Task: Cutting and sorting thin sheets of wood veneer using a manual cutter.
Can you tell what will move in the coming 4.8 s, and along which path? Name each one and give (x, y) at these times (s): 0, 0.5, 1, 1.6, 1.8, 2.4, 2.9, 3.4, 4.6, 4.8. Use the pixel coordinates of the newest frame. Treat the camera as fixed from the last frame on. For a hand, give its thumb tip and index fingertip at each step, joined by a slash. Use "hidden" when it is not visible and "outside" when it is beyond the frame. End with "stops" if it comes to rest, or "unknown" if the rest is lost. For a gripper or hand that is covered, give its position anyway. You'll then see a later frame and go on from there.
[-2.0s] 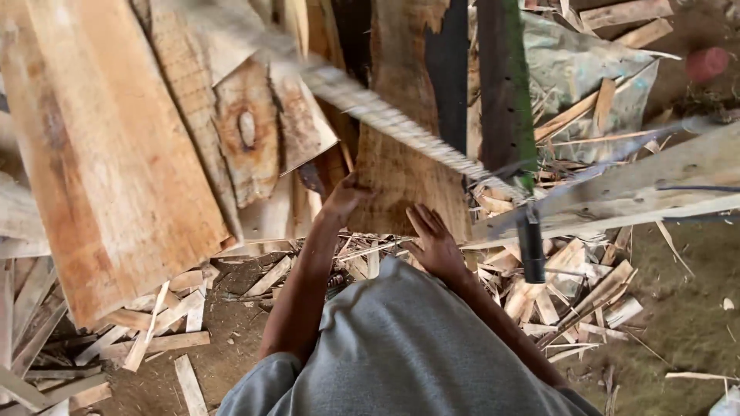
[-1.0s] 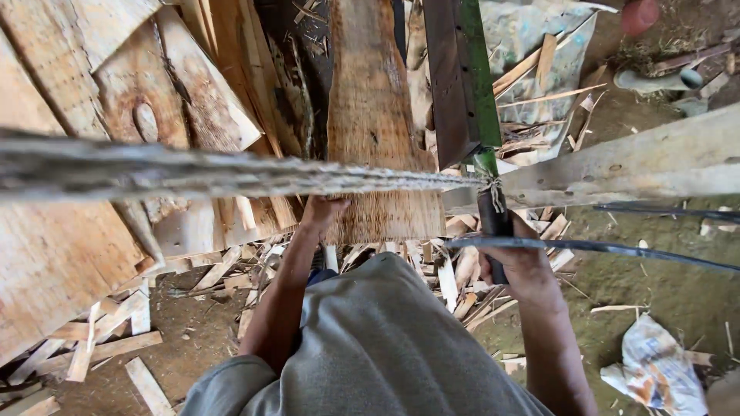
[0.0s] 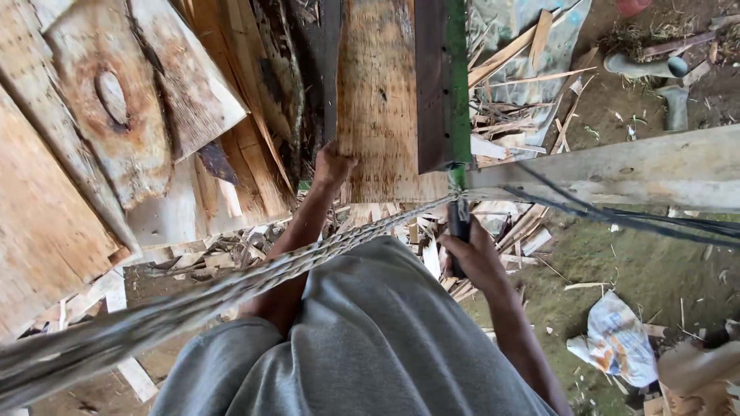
green cutter blade lever with black handle: (445, 98) (444, 111) (467, 107) (485, 93) (474, 92) (470, 93) (465, 109) (452, 110) (435, 110) (439, 113)
narrow mottled veneer sheet: (379, 104) (388, 101) (354, 89) (346, 68) (340, 34) (364, 91) (379, 107) stops
left hand: (358, 154)/(347, 134) (360, 133)/(353, 125) (325, 137)/(321, 110) (376, 136)/(352, 106) (350, 126)/(340, 124) (343, 149)/(325, 117) (357, 148)/(338, 120) (358, 133)/(341, 104) (358, 125)/(348, 89) (352, 128)/(344, 89)
right hand: (444, 239)/(448, 226) (426, 245)/(439, 235) (465, 241)/(476, 226) (475, 247)/(486, 227) (471, 247)/(482, 231) (469, 250)/(476, 241) (460, 251)/(469, 241) (449, 243)/(459, 225) (424, 238)/(438, 223) (434, 238)/(447, 230)

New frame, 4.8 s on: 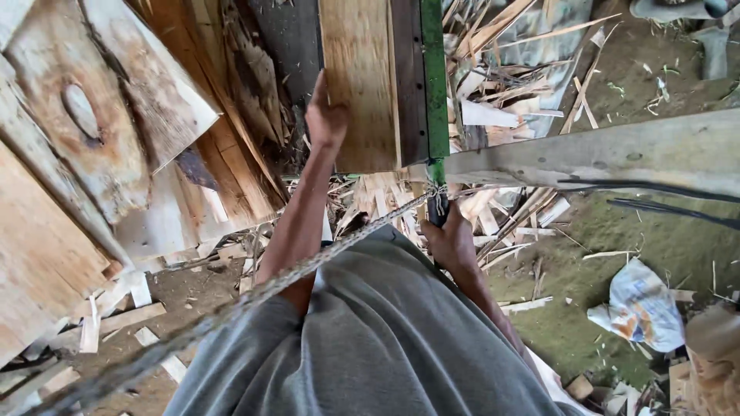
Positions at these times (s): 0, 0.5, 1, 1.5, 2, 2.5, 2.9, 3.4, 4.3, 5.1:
green cutter blade lever with black handle: (423, 87) (440, 74) (437, 78) (420, 93) (438, 79) (438, 81) (435, 100) (435, 100) (426, 98) (424, 100)
narrow mottled veneer sheet: (361, 87) (359, 74) (374, 73) (369, 79) (344, 51) (298, 105) (260, 139) (219, 142) (184, 85) (201, 87)
left hand: (335, 109)/(322, 67) (337, 106)/(333, 88) (354, 95)/(343, 72) (353, 77)/(350, 62) (324, 75)/(325, 52) (259, 185)/(255, 156) (204, 248)/(198, 214) (124, 253)/(123, 216) (218, 97)/(211, 92) (227, 111)/(215, 101)
right hand: (423, 222)/(438, 212) (440, 217)/(453, 210) (435, 215)/(453, 205) (418, 217)/(436, 206) (439, 219)/(461, 202) (440, 218)/(463, 201) (395, 237)/(401, 221) (344, 162)/(337, 140) (430, 231)/(447, 208) (432, 225)/(445, 200)

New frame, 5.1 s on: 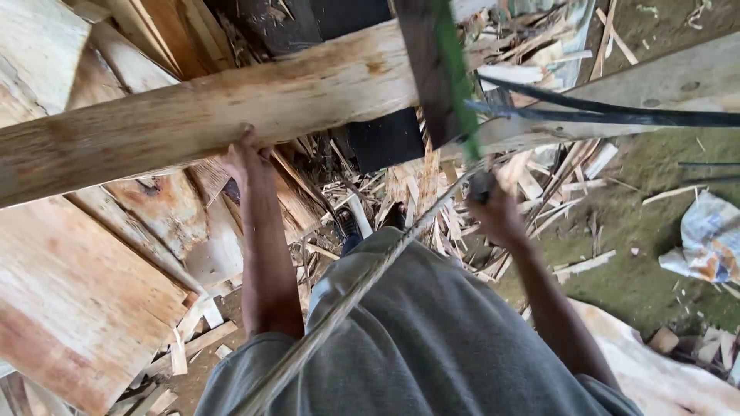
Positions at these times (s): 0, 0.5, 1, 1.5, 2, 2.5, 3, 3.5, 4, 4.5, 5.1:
green cutter blade lever with black handle: (442, 81) (465, 69) (455, 73) (455, 73) (459, 62) (451, 61) (455, 65) (434, 73) (449, 74) (400, 57) (410, 37)
narrow mottled veneer sheet: (225, 113) (185, 117) (289, 87) (369, 78) (380, 61) (378, 52) (380, 65) (371, 70) (355, 72) (322, 55) outside
left hand: (252, 132)/(239, 124) (204, 138)/(186, 124) (249, 73)/(232, 49) (369, 169)/(365, 150) (388, 129)/(351, 101) (387, 107)/(357, 77) (376, 114)/(342, 84) (362, 110)/(342, 78) (354, 147)/(365, 142) (343, 175)/(326, 147) (19, 298)/(11, 309)
right hand: (469, 204)/(478, 177) (481, 204)/(518, 163) (399, 210)/(397, 195) (423, 172)/(427, 155) (482, 212)/(493, 181) (475, 207)/(492, 171) (486, 204)/(495, 182) (454, 210)/(465, 201) (466, 215)/(480, 205) (464, 226)/(477, 210) (478, 214)/(494, 205)

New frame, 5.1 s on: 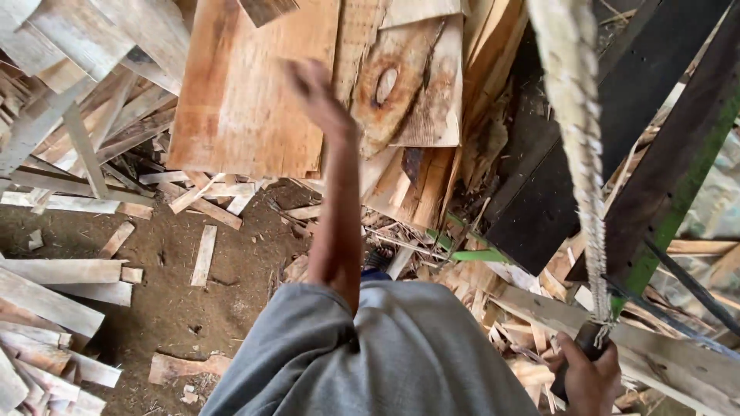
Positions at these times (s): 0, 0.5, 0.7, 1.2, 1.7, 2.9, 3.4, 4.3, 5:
green cutter blade lever with black handle: (671, 179) (666, 166) (660, 201) (648, 194) (715, 170) stops
narrow mottled veneer sheet: (266, 10) (266, 10) (266, 10) (266, 10) (266, 10) (266, 10) outside outside (66, 4)
left hand: (313, 60)/(274, 59) (403, 149)/(395, 124) (422, 169)/(409, 136) (421, 175)/(412, 138) (267, 117)/(247, 102) outside outside outside (272, 104)/(241, 77)
right hand: (559, 330)/(575, 337) (564, 325)/(578, 332) (566, 329)/(577, 341) (564, 322)/(585, 323) (464, 254)/(475, 238) (337, 165)/(341, 154) (330, 157)/(334, 147) (348, 164)/(350, 167) (347, 152)/(353, 144)

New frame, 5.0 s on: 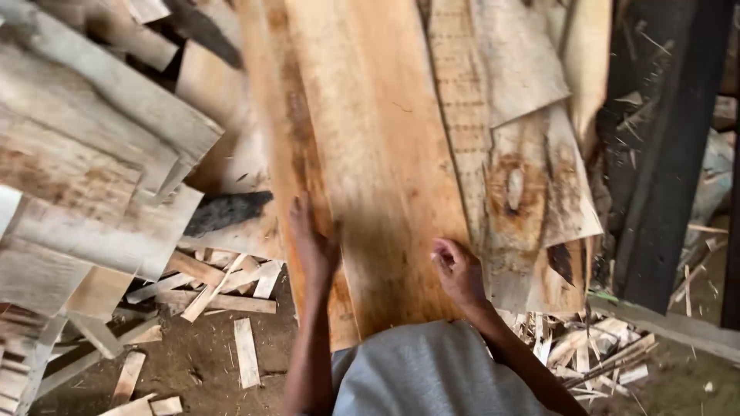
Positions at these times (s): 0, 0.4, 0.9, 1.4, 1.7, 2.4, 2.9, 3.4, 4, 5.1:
wide orange veneer sheet: (382, 162) (393, 165) (400, 184) (529, 172) (529, 167) (575, 194) (541, 197) (527, 198) stops
left hand: (341, 215)/(302, 191) (382, 216)/(341, 191) (362, 208)/(362, 194) (574, 229)/(556, 186) (489, 296)/(475, 249) (480, 323)/(482, 288) (468, 319)/(470, 288) (455, 314)/(461, 286) (451, 247)/(445, 221) (462, 237)/(442, 212)
right hand: (430, 253)/(433, 241) (456, 252)/(472, 227) (444, 287)/(462, 242) (510, 283)/(519, 265) (513, 276)/(507, 265) (550, 294)/(554, 276) (558, 301)/(551, 298) (582, 287)/(601, 270) (592, 279)/(606, 254) (580, 284)/(591, 267)

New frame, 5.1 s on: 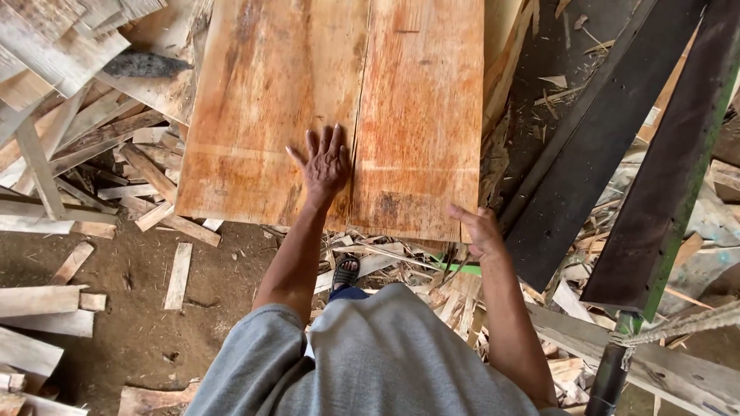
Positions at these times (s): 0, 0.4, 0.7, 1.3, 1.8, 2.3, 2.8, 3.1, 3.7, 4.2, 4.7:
green cutter blade lever with black handle: (671, 179) (671, 179) (671, 179) (671, 179) (671, 179) (671, 179) (671, 179) (671, 179) (636, 237) (665, 251) (656, 254)
wide orange veneer sheet: (420, 121) (467, 125) (460, 139) (489, 193) (502, 218) (539, 232) (550, 193) (535, 192) (554, 227) (553, 232) (546, 229)
left hand: (346, 146)/(336, 126) (343, 150)/(334, 129) (344, 153)/(337, 132) (343, 145)/(333, 125) (424, 281)/(419, 247) (480, 279)/(477, 253) (470, 258)/(485, 265) (437, 271)/(444, 249) (454, 306)/(462, 275) (460, 300)/(472, 264) (463, 292)/(474, 261)
right hand: (450, 206)/(484, 209) (520, 224)/(534, 220) (514, 265)/(539, 266) (525, 355)/(523, 337) (521, 366)/(517, 361) outside (408, 290)/(437, 287) (466, 353)/(465, 338) (581, 404)/(589, 397) outside outside

